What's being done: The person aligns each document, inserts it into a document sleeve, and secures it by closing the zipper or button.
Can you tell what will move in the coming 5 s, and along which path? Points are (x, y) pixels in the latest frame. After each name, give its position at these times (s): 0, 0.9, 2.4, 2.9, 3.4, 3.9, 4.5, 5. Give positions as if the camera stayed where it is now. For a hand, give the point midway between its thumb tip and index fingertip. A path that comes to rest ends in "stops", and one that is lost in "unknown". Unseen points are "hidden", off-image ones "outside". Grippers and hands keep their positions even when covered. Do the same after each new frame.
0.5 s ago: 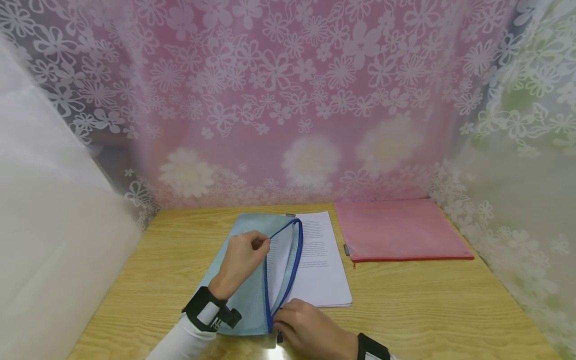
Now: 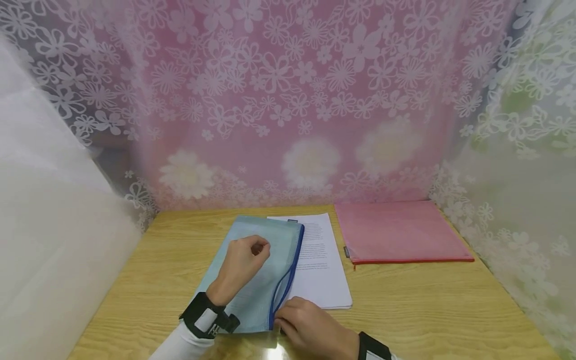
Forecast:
light blue zippered document sleeve: (252, 272) (253, 269) (247, 258) stops
left hand: (274, 247) (264, 270) (275, 299) (276, 304) (275, 306) stops
right hand: (279, 323) (280, 319) (275, 294) (277, 299) (278, 301) (279, 303) (280, 304) (286, 297)

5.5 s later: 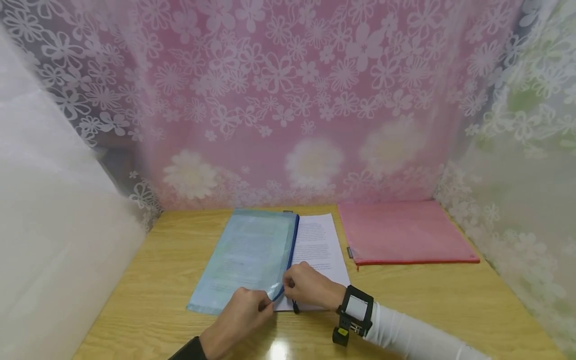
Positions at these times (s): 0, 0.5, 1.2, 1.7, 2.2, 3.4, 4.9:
right hand: (291, 291) (292, 284) (293, 278) (296, 274) (299, 272) (305, 255) (315, 245)

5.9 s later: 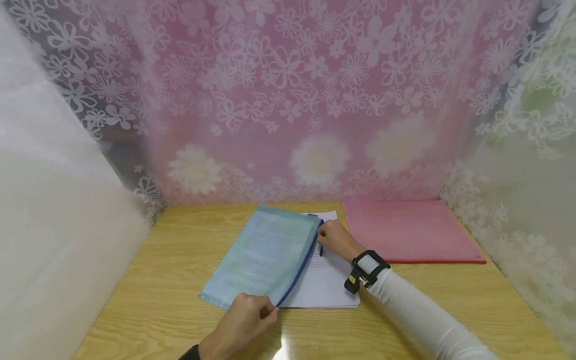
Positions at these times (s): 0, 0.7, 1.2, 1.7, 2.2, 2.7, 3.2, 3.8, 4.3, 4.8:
light blue zippered document sleeve: (265, 256) (267, 257) (270, 258) (273, 259) (274, 259) (275, 260) (277, 258) (283, 258) stops
left hand: (278, 315) (276, 317) (276, 319) (276, 320) (277, 322) (280, 320) (295, 314) (324, 305) (331, 306) (314, 303)
right hand: (325, 239) (328, 237) (334, 236) (341, 236) (341, 233) (342, 236) (336, 254) (333, 277) (332, 286) (332, 287)

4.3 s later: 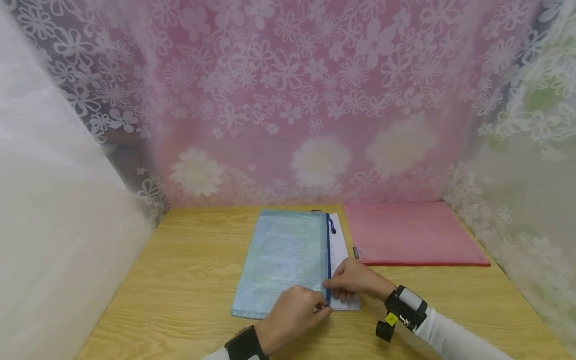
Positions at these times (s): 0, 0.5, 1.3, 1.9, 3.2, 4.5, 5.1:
light blue zippered document sleeve: (285, 261) (286, 263) (288, 264) (288, 264) (287, 271) (239, 269) (228, 265)
left hand: (332, 309) (314, 306) (258, 289) (253, 287) (250, 294) (197, 288) (186, 282)
right hand: (333, 289) (333, 289) (334, 287) (333, 287) (333, 291) (284, 293) (272, 288)

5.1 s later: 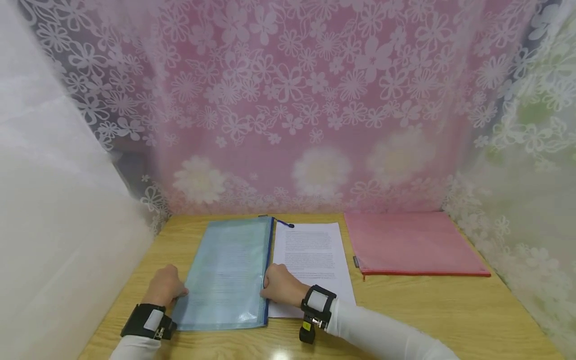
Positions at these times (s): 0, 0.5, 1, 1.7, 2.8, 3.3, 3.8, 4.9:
light blue zippered document sleeve: (229, 271) (223, 268) (215, 265) (210, 263) (210, 259) stops
left hand: (186, 288) (176, 283) (169, 281) (164, 277) (165, 272) (164, 271) (164, 272) (164, 277)
right hand: (271, 295) (262, 290) (251, 288) (243, 281) stops

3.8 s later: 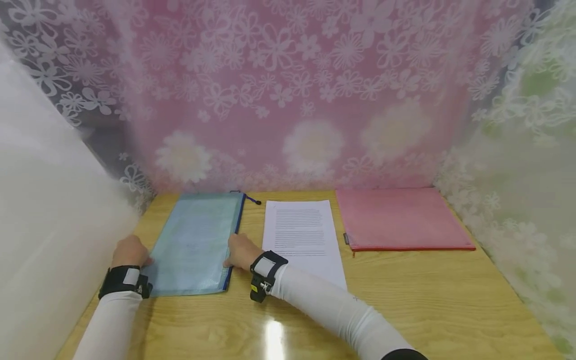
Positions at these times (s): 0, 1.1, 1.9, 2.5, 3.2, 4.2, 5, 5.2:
left hand: (149, 257) (149, 262) (148, 262) (186, 241) (242, 253) (258, 270) (257, 270) unknown
right hand: (231, 260) (232, 261) (231, 264) (263, 253) (331, 253) (363, 250) (360, 251) (358, 253)

